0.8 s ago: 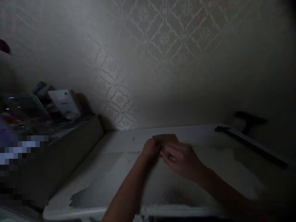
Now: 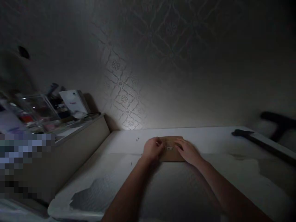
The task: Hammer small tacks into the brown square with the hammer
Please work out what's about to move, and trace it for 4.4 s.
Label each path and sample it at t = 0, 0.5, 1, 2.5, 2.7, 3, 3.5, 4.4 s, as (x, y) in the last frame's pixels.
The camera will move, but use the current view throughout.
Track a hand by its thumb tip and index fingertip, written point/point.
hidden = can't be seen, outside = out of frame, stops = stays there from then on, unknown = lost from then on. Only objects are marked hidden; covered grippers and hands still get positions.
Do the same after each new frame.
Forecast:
left hand: (162, 144)/(161, 144) (132, 140)/(132, 139) (134, 141)/(135, 140) (165, 150)/(164, 151) (163, 146)/(163, 148) (149, 141)/(148, 141) (137, 141)/(137, 138) (166, 150)/(167, 151)

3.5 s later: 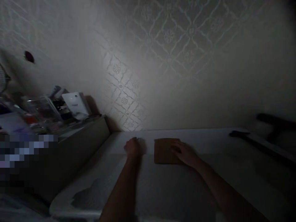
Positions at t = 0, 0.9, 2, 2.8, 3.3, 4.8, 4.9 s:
left hand: (137, 142)/(137, 139) (165, 151)/(166, 152) (138, 141)/(139, 141) (166, 152)/(169, 150) (163, 146)/(163, 147) (166, 153)/(170, 150) (166, 152)/(169, 151)

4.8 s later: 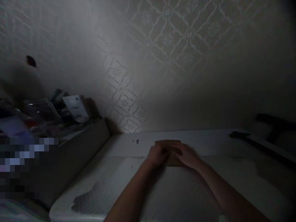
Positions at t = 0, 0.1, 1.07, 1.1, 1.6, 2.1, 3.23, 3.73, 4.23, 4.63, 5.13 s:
brown cardboard square: (169, 153) (169, 153) (169, 153) (169, 153) (169, 153) (169, 153) (160, 160) (111, 164) (100, 161) stops
dark hammer: (261, 147) (261, 147) (261, 147) (261, 147) (261, 147) (261, 147) (261, 147) (236, 145) (213, 143) (141, 149) (126, 150)
left hand: (167, 155)/(171, 152) (167, 154)/(170, 152) (136, 142)/(136, 142) (136, 142)/(136, 142) (136, 144)/(137, 142) (137, 143)/(138, 140) (180, 170)/(173, 157) (128, 166)/(125, 157) (114, 163)/(114, 157) stops

